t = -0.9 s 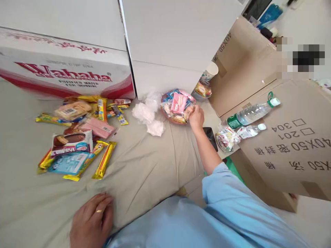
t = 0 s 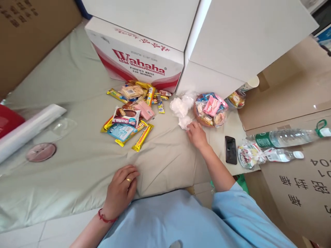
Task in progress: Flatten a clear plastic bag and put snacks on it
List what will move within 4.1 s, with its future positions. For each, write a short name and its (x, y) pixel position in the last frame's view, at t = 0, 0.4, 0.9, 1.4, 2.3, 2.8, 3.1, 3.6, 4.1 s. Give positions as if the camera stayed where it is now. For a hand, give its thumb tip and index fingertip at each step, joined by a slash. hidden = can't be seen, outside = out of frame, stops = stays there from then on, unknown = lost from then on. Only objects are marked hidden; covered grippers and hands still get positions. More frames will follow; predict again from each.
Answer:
clear plastic bag: (185, 123) (186, 129) (171, 147) (158, 149) (165, 150) (169, 150) (172, 157) (164, 152) (162, 154)
left hand: (134, 177)/(140, 176) (139, 171)/(145, 169) (164, 151)/(160, 153) (152, 145)/(152, 154) (154, 150)/(149, 158) (167, 150)/(163, 156) (164, 150)/(160, 157) (156, 148)/(158, 155) (154, 160)/(150, 165)
right hand: (189, 131)/(186, 130) (193, 134)/(195, 134) (183, 144)/(185, 146) (167, 151)/(164, 143) (178, 137)/(181, 140) (182, 139)/(183, 141) (196, 136)/(194, 140) (161, 164)/(165, 163) (173, 152)/(174, 153)

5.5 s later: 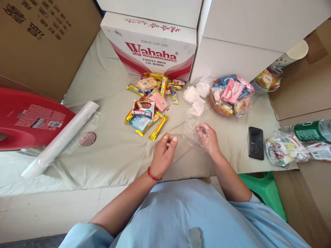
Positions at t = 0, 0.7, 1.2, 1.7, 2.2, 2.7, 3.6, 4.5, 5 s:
clear plastic bag: (192, 134) (184, 140) (178, 134) (185, 139) (184, 145) (188, 143) (190, 149) (185, 145) (189, 149)
small crumpled white plastic wad: (197, 107) (197, 107) (197, 107) (197, 107) (197, 107) (197, 107) (209, 124) hidden hidden
left hand: (176, 136)/(176, 145) (179, 131)/(176, 135) (156, 128)/(152, 133) (157, 136)/(156, 140) (156, 141)/(154, 143) (152, 148)/(147, 147) (170, 161)/(164, 157) (169, 160)/(166, 153) (171, 160)/(174, 154)
right hand: (196, 128)/(197, 130) (189, 131)/(186, 132) (196, 128)/(198, 129) (219, 122)/(218, 121) (208, 160)/(202, 160) (168, 164)/(160, 155) (213, 128)/(209, 124) (201, 155)/(196, 146) (199, 169)/(191, 167)

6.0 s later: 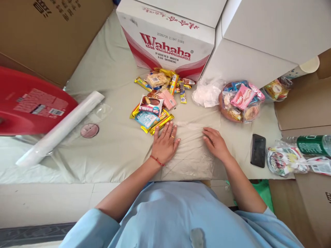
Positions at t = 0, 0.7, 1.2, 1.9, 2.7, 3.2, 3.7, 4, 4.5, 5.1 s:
pink snack packet: (168, 99) (189, 95) (191, 145) (189, 140) (191, 139) stops
light blue snack packet: (146, 119) (146, 119) (146, 119) (146, 119) (141, 118) (145, 125) (189, 138) (191, 138) (188, 142) (190, 139)
right hand: (205, 137)/(202, 132) (193, 100)/(192, 102) (187, 152)/(185, 140) (192, 144)/(186, 137) (147, 122)/(144, 120) (146, 122)/(138, 120) (197, 148)/(190, 140) (189, 145)/(190, 131) (183, 149)/(182, 138) (184, 150)/(184, 133)

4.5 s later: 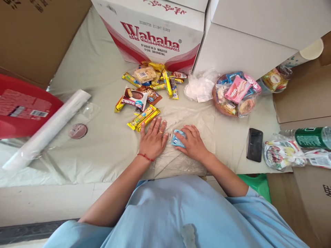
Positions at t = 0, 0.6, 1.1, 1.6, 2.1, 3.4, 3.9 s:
clear plastic bag: (185, 147) (185, 147) (185, 147) (185, 147) (181, 151) (184, 134) (184, 130)
left hand: (167, 133)/(167, 121) (167, 133)/(167, 121) (162, 132)/(162, 120) (161, 138)/(164, 127) (150, 158)/(161, 148) (173, 145)/(181, 141) (176, 138)/(181, 133)
right hand: (176, 147)/(174, 135) (177, 147)/(177, 129) (179, 145)/(175, 132) (178, 145)/(176, 131) (193, 166)/(190, 151) (188, 136)/(181, 134) (186, 123)/(183, 121)

